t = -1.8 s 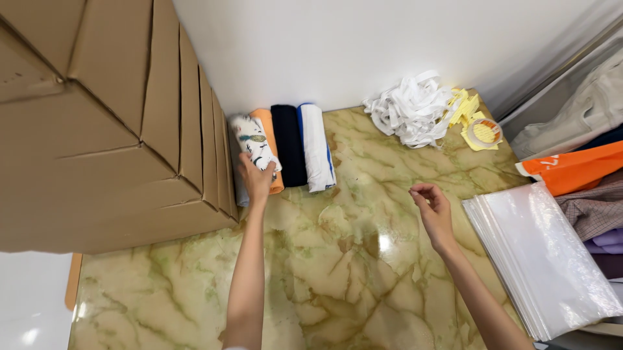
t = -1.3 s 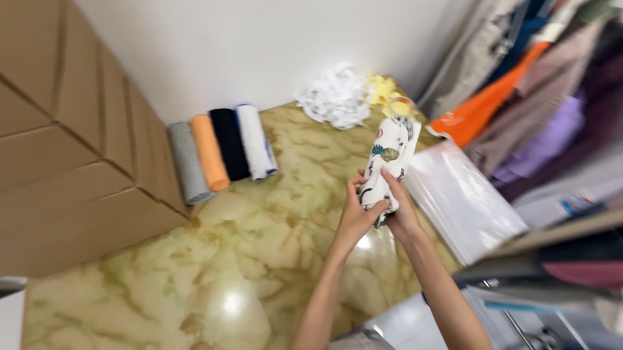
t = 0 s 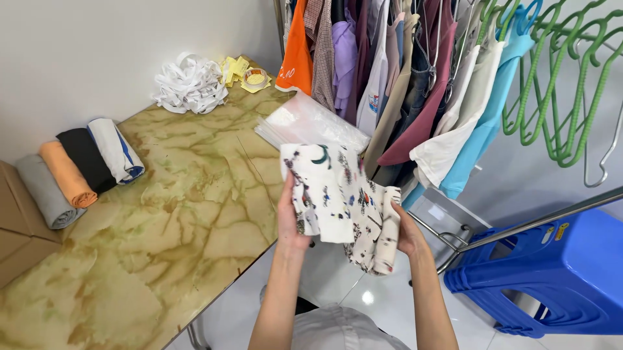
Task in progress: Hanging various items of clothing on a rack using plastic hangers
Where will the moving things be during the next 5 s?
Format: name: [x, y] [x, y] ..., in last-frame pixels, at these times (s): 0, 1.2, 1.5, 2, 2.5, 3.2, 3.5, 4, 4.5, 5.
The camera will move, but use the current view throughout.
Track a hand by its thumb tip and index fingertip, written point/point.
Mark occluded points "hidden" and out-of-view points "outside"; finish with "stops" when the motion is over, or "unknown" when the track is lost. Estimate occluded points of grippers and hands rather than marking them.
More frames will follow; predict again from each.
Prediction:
white tropical-print T-shirt: [343, 202] [407, 200] [387, 189] [395, 212] [412, 201] [429, 200] [390, 189] [369, 198] [376, 194] [372, 193]
green plastic hanger: [521, 83] [521, 83] [521, 83] [521, 83] [521, 83] [521, 83] [544, 44] [552, 46] [572, 98] [554, 117]
left hand: [293, 179]/[309, 173] [428, 209]/[407, 213] [408, 209]/[406, 205] [415, 196]/[389, 182] [352, 162]/[353, 158] [399, 141]/[405, 142] [413, 138]/[417, 140] [408, 134]/[412, 135] [399, 124]/[403, 121] [406, 144]/[407, 143]
right hand: [389, 199]/[376, 211] [426, 182]/[399, 179] [397, 206]/[405, 175] [397, 189]/[384, 195] [476, 193]/[468, 197] [521, 137]/[520, 136] [511, 97]/[532, 75] [524, 89]/[522, 93] [513, 151]/[528, 151] [557, 152]/[517, 158]

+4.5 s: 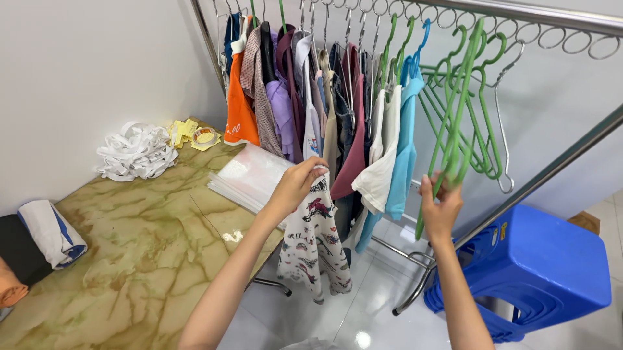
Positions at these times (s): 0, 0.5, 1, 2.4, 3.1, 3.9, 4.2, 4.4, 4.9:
white tropical-print T-shirt: [313, 238] [310, 238] [308, 252] [336, 252] [338, 239] [348, 249] [337, 249] [351, 242] [473, 263]
green plastic hanger: [450, 131] [438, 150] [337, 193] [354, 192] [354, 193] [357, 191] [359, 194] [368, 191] [438, 198]
left hand: [323, 171]/[328, 167] [333, 187]/[335, 186] [319, 180]/[324, 184] [294, 243]/[290, 225] [263, 200]/[259, 199] [290, 209]/[295, 206] [307, 215]/[307, 196] [311, 206]/[312, 203] [373, 179]/[383, 177]
right hand: [425, 178]/[436, 175] [452, 175]/[425, 184] [357, 205]/[345, 224] [384, 186]/[388, 186] [376, 203]/[382, 213] [374, 192]/[386, 203] [375, 189]/[387, 202] [404, 207]/[397, 195] [503, 221]/[484, 211]

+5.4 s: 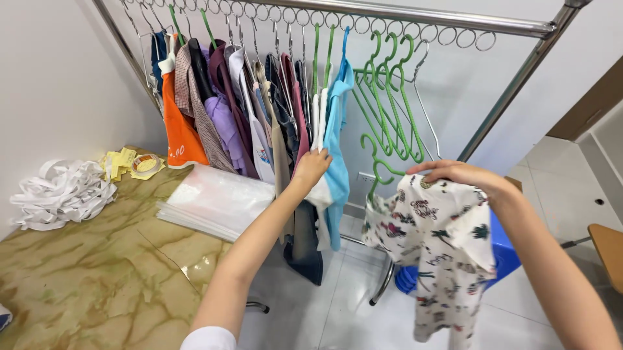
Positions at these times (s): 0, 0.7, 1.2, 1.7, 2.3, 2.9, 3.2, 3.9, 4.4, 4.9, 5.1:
white tropical-print T-shirt: [438, 243] [357, 151] [351, 169] [376, 150] stops
blue and white striped shirt: [4, 317] [4, 317] [4, 317] [4, 317] [4, 317] [4, 317] outside [92, 254] [238, 219] [290, 224] [297, 224]
green plastic hanger: [385, 180] [360, 75] [358, 81] [376, 92] stops
left hand: [319, 162]/[328, 160] [326, 155]/[328, 140] [330, 157]/[332, 151] [230, 160]/[230, 154] outside outside outside [75, 269]/[95, 282] [223, 254]/[196, 231] [286, 242]/[261, 229] [285, 241]/[278, 232]
right hand: [428, 178]/[412, 170] [364, 106]/[360, 87] [345, 148]/[351, 123] [266, 132]/[266, 116] [54, 211]/[56, 207] [19, 260]/[21, 269] [32, 271]/[41, 279] [75, 255]/[84, 268] [220, 232]/[239, 213] [293, 234]/[299, 222] [304, 229]/[306, 214]

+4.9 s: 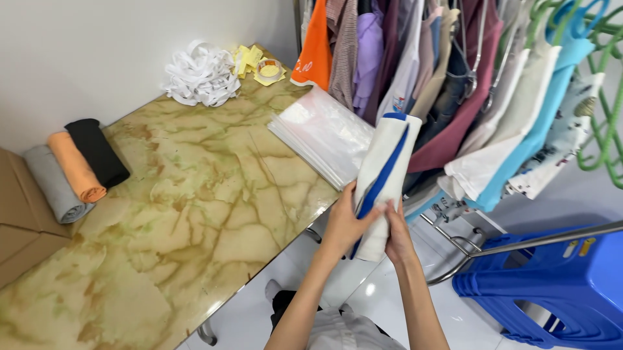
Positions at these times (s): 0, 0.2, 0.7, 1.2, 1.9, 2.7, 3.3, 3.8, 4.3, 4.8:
blue and white striped shirt: [384, 185] [394, 189] [378, 225] [366, 226] [428, 243] [421, 237] [407, 250] [406, 260] [416, 242] [418, 247]
left hand: [386, 209]/[360, 181] [380, 204]/[375, 191] [321, 178]/[322, 178] [284, 169]/[282, 164] [411, 236]/[402, 214] [407, 240]/[407, 229] [422, 217]/[432, 206] [416, 216]/[426, 198] [417, 210]/[417, 201] [393, 196]/[389, 220]
right hand: [388, 199]/[396, 187] [409, 204]/[412, 185] [450, 216]/[426, 216] [456, 216]/[431, 212] [476, 210]/[452, 203] [461, 218]/[440, 217] [425, 234]/[437, 204] [422, 230]/[417, 225] [440, 223]/[433, 222] [438, 217]/[439, 212]

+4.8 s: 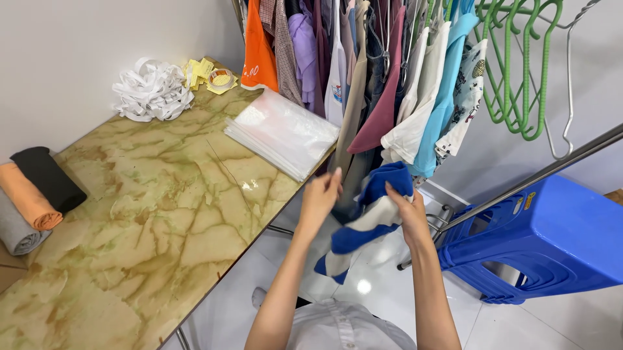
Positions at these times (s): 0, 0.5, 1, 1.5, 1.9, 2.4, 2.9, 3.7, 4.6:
blue and white striped shirt: [373, 216] [351, 213] [348, 210] [344, 209] [347, 214] [357, 219] [381, 191] [406, 170] [384, 161]
green plastic hanger: [494, 68] [494, 68] [494, 68] [494, 68] [494, 68] [494, 68] [494, 68] [494, 68] [534, 13]
left hand: [340, 169]/[341, 193] [337, 173]/[346, 187] [347, 189]/[338, 185] [366, 182]/[340, 183] [349, 173]/[353, 172] [377, 187]/[375, 206] [325, 159]/[327, 174] [343, 105]/[344, 113] [351, 101]/[349, 103]
right hand: [383, 183]/[385, 179] [348, 224]/[346, 214] [343, 220]/[347, 202] [355, 192]/[354, 182] [362, 185]/[362, 180] [368, 189]/[369, 180] [459, 167]/[452, 169] [499, 97]/[506, 97] [499, 71]/[496, 92]

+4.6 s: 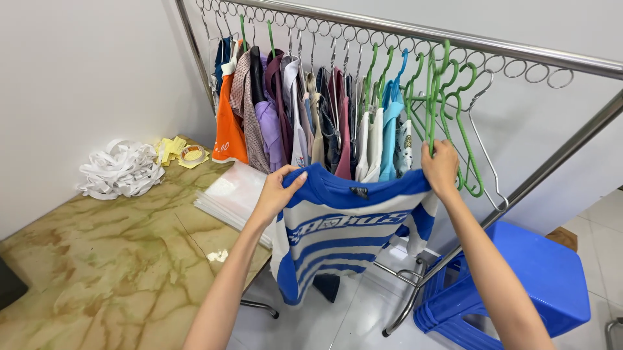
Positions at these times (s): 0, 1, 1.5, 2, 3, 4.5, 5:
blue and white striped shirt: [346, 224] [307, 269] [304, 267] [318, 257] [330, 279] [398, 272] [488, 291]
green plastic hanger: [434, 107] [412, 186] [336, 228] [349, 214] [327, 224] [387, 202] [430, 214]
left hand: [309, 173]/[308, 175] [340, 224]/[339, 216] [318, 222]/[317, 213] [259, 200]/[257, 205] [287, 240]/[275, 238] [343, 212]/[323, 203] [403, 194]/[416, 180]
right hand: [428, 142]/[429, 158] [441, 201]/[422, 195] [345, 241]/[340, 240] [369, 217]/[373, 229] [342, 231]/[338, 222] [490, 240]/[462, 220] [516, 224]/[484, 219]

